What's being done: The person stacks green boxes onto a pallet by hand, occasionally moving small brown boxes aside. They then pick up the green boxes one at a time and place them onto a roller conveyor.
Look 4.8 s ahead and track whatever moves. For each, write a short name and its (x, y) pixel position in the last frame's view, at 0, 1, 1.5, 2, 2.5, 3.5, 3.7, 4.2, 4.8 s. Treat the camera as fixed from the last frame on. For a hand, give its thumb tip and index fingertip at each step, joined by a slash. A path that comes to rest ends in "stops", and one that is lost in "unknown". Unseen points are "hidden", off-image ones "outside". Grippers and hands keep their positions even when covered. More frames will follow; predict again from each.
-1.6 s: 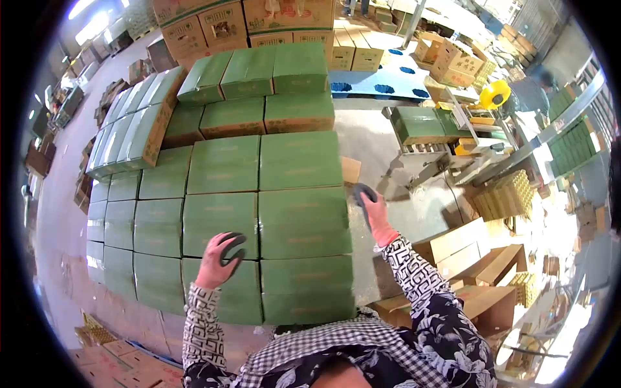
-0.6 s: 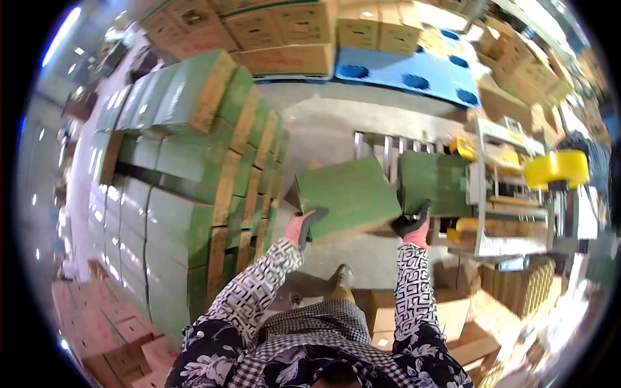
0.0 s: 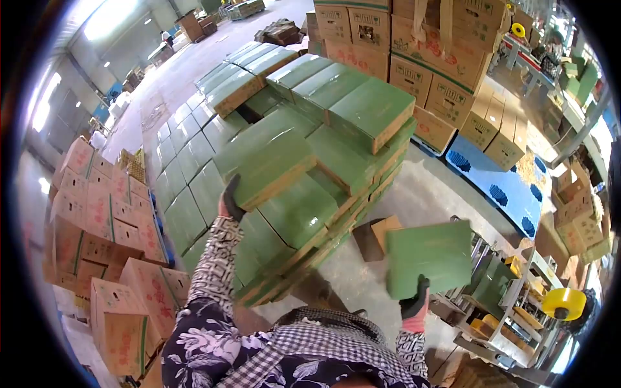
green cardboard box: (264, 163) (241, 157) (266, 157) (243, 104) (249, 106) (260, 125) stops
green cardboard box: (429, 258) (282, 197) (282, 197) (265, 134) (278, 129) (286, 156) stops
green cardboard box: (490, 283) (479, 279) (359, 267) (312, 174) (316, 166) (362, 203) stops
green cardboard box: (372, 113) (372, 113) (372, 113) (372, 113) (372, 113) (372, 113) (372, 113) (395, 155) (385, 136)
green cardboard box: (328, 89) (328, 89) (328, 89) (328, 89) (328, 89) (328, 89) (328, 89) (344, 114) (334, 102)
green cardboard box: (297, 74) (297, 74) (297, 74) (297, 74) (297, 74) (297, 74) (297, 74) (309, 88) (300, 85)
left hand: (236, 179)/(244, 174) (216, 181)/(223, 179) (242, 183)/(248, 176) (243, 120)/(252, 118) (240, 123)/(241, 134) (235, 128)/(221, 124) (265, 83)/(249, 76) (277, 83)/(268, 82) (314, 235)/(314, 197)
right hand: (429, 283)/(421, 273) (477, 290)/(470, 281) (367, 309)/(367, 301) (337, 224)/(348, 209) (326, 212)/(348, 202) (370, 237)/(379, 220) (410, 195)/(427, 181) (392, 212)/(420, 192) (411, 285)/(414, 277)

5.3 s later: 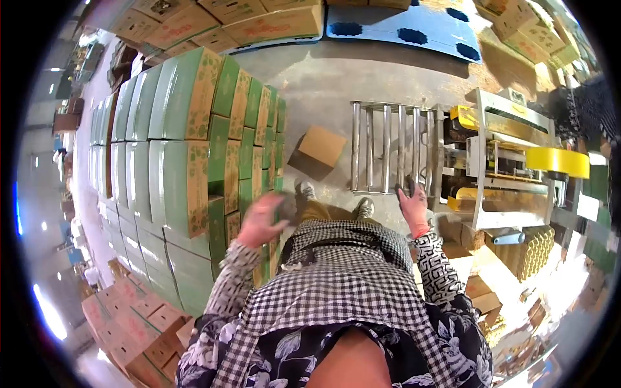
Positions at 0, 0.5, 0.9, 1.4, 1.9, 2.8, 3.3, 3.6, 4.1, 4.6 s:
green box with brown sides: (317, 151) (317, 151) (321, 136) (316, 144) (293, 169) (135, 270) (144, 256) (132, 246) stops
green cardboard box: hidden hidden (414, 116) (414, 116) (418, 139) (184, 290) (167, 261) stops
green cardboard box: hidden hidden hidden hidden hidden hidden (399, 168) (399, 168) (417, 146) (415, 137)
left hand: (285, 223)/(281, 197) (324, 171)/(321, 157) (319, 126)/(323, 120) (301, 156)/(301, 135) (290, 198)/(262, 186) (163, 266)/(141, 265) (158, 266)/(155, 263) (153, 260)/(154, 256) (154, 276)/(152, 274) (144, 272)/(141, 266)
right hand: (400, 191)/(412, 181) (374, 211)/(390, 192) (374, 209)/(386, 200) (358, 196)/(377, 187) (421, 163)/(411, 157) (246, 297)/(240, 291) (224, 271)/(223, 260) (387, 163)/(379, 164) (421, 142)/(413, 133) (419, 134)/(410, 126)

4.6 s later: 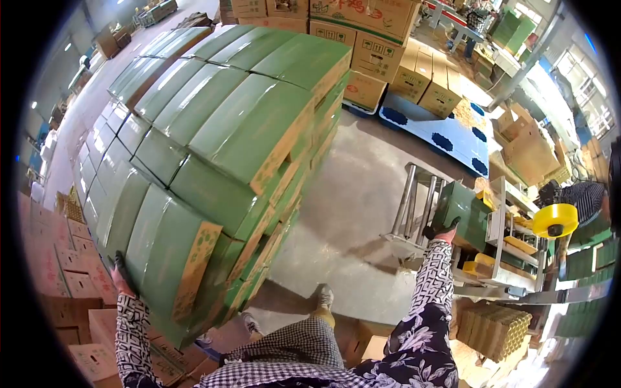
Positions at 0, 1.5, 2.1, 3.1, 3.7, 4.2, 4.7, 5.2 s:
green box with brown sides: (123, 211) (118, 213) (78, 126) (91, 105) stops
green cardboard box: (173, 252) (171, 257) (90, 141) (97, 113) stops
green cardboard box: (463, 214) (196, 321) (96, 153) (102, 127) stops
green cardboard box: hidden hidden hidden hidden (448, 211) (437, 208) (395, 253) (166, 109)
green cardboard box: hidden hidden hidden hidden hidden (473, 217) (462, 227) (348, 181)
left hand: (117, 253)/(114, 244) (119, 207)/(127, 205) (78, 135)/(83, 132) (90, 133)/(92, 127) (187, 280)/(205, 262) (335, 224)/(329, 229) (326, 257)/(311, 234) (150, 134)/(165, 128)
right hand: (455, 216)/(446, 210) (313, 346)/(312, 330) (131, 205)/(129, 190) (101, 180)/(110, 166) (340, 242)/(367, 233) (396, 231)/(415, 218) (463, 242)/(453, 233) (413, 190)/(391, 177)

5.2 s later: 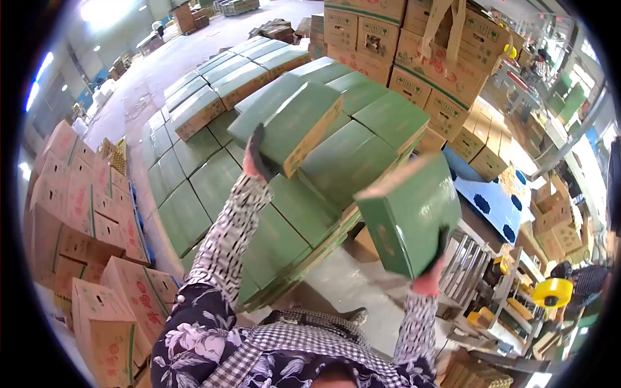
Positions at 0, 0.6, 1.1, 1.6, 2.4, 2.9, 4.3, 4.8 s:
green cardboard box: (286, 123) (272, 107) (268, 121) (268, 121) (229, 141) (220, 138) stops
green cardboard box: (412, 215) (398, 157) (398, 157) (313, 162) (258, 182) (254, 171) stops
green cardboard box: hidden (480, 271) (463, 278) (400, 204) (305, 232) (295, 223) stops
green cardboard box: hidden hidden hidden hidden hidden (492, 274) (446, 266) (452, 261)
left hand: (258, 134)/(270, 133) (247, 115)/(261, 116) (243, 128)/(252, 132) (244, 136)/(253, 134) (203, 168)/(211, 165) (220, 207)/(226, 187) (402, 274)/(401, 276) (396, 242)/(391, 233)
right hand: (447, 232)/(433, 220) (460, 279)/(454, 275) (467, 292)/(457, 284) (422, 251)/(427, 235) (316, 284)/(312, 269) (370, 254)/(382, 239) (420, 295)/(428, 283) (441, 296)/(438, 294)

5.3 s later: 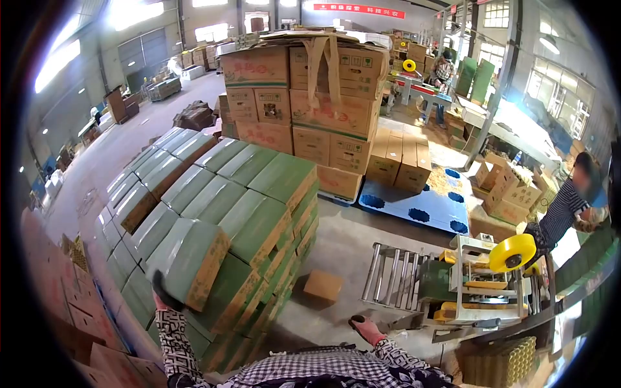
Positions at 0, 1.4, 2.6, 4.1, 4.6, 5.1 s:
green cardboard box: (189, 261) (166, 273) (166, 247) (149, 251) (157, 250) (175, 255)
green cardboard box: (437, 281) (349, 287) (207, 278) (207, 278) (207, 278) (228, 276)
green cardboard box: hidden hidden hidden (431, 274) (415, 295) (299, 294)
left hand: (157, 272)/(170, 265) (142, 296)/(150, 287) (147, 261)/(157, 260) (131, 280)/(132, 275) (136, 266)/(147, 267) (171, 258)/(180, 266)
right hand: (351, 323)/(353, 321) (382, 311)/(363, 304) (249, 317)/(245, 311) (435, 286)/(424, 291) (433, 309)/(421, 304) (348, 314)/(353, 298)

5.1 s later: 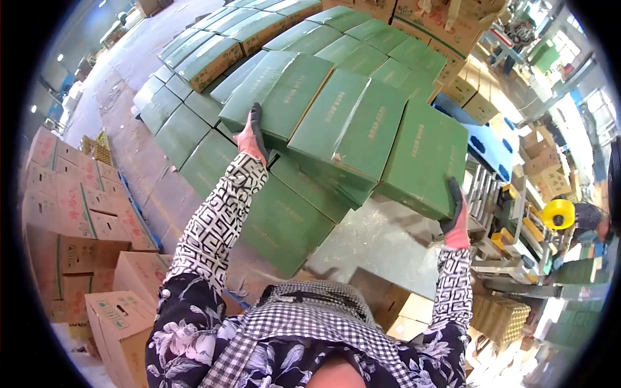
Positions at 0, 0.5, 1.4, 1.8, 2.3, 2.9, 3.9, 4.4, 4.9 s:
green cardboard box: (277, 95) (174, 130) (139, 70) (139, 70) (139, 70) (139, 70) (139, 70) hidden hidden
green cardboard box: (347, 126) (235, 171) (149, 81) (149, 81) (149, 81) (149, 81) (149, 81) hidden hidden
green cardboard box: (425, 160) (307, 223) (178, 111) (162, 90) stops
green cardboard box: hidden hidden hidden (334, 90) (474, 175) (449, 175) (248, 81) (224, 78) (215, 101)
green cardboard box: hidden hidden hidden hidden (508, 196) (508, 196) (329, 120) (285, 135) (285, 135)
green cardboard box: hidden hidden hidden hidden hidden hidden hidden (490, 197) (486, 210)
left hand: (254, 106)/(256, 121) (169, 142)/(179, 137) (131, 106)/(137, 104) (140, 106)/(146, 103) (204, 167)/(223, 126) (430, 176)/(426, 180) (244, 106)/(259, 103) (192, 117)/(187, 109) (183, 125)/(183, 121)
right hand: (445, 197)/(449, 182) (348, 285)/(366, 273) (190, 156)/(215, 142) (178, 137)/(192, 117) (437, 178)/(446, 161) (478, 212)/(478, 211) (384, 186)/(384, 166) (472, 215)/(465, 211) (485, 217)/(479, 214)

